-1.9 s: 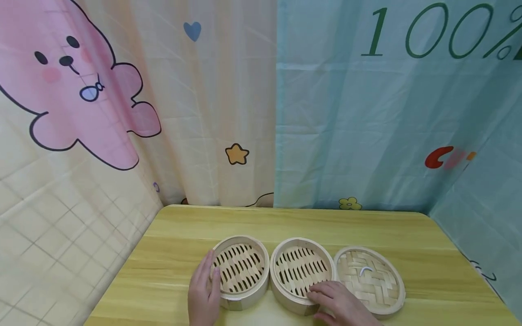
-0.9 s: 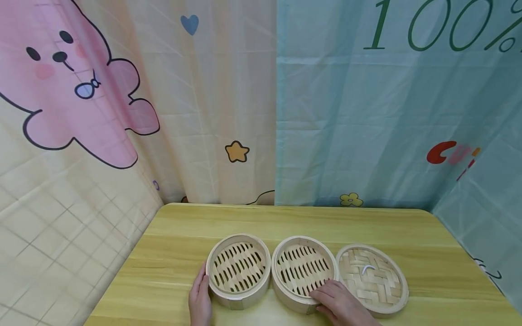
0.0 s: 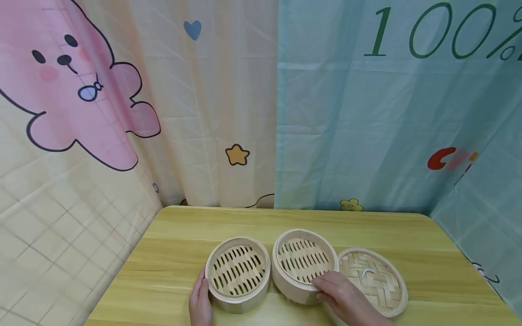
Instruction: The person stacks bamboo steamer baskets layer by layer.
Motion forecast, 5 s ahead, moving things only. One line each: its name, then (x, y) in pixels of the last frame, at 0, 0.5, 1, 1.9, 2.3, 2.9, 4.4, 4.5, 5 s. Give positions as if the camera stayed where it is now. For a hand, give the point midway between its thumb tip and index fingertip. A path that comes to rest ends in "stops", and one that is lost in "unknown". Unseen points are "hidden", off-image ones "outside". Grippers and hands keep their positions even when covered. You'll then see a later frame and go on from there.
round bamboo steamer basket: (305, 263) (299, 239) (260, 233) (235, 250) (235, 255) stops
right hand: (312, 294) (305, 270) (271, 262) (245, 278) (245, 282) (245, 288) (242, 287) (241, 288) (238, 288)

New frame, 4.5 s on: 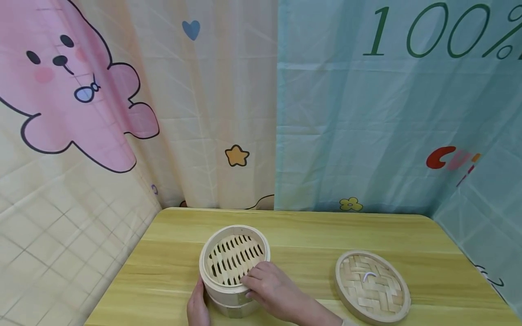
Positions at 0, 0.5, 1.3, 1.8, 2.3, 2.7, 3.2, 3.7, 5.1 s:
right hand: (241, 292) (237, 293) (234, 293) (234, 293) (232, 294) (238, 290) (293, 268) (351, 268) (367, 276)

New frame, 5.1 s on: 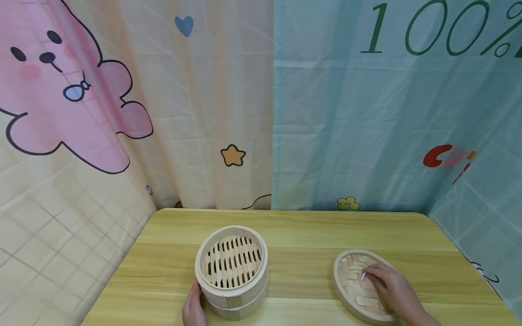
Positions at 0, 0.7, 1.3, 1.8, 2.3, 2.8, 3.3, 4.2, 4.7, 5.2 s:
woven bamboo steamer lid: (368, 284) (368, 285) (361, 273) (340, 255) (308, 241) (279, 231) (250, 238) (235, 254) (231, 256) (231, 254)
right hand: (365, 276) (366, 277) (361, 264) (338, 244) (306, 229) (277, 219) (247, 225) (230, 241) (226, 244) (225, 242)

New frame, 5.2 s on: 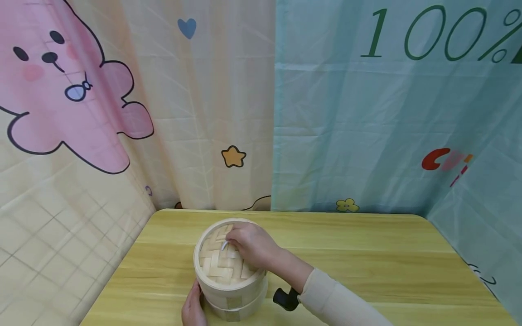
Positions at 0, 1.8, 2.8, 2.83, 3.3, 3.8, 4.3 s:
right hand: (225, 243) (221, 246) (222, 244) (222, 244) (222, 244) (251, 240) (296, 260)

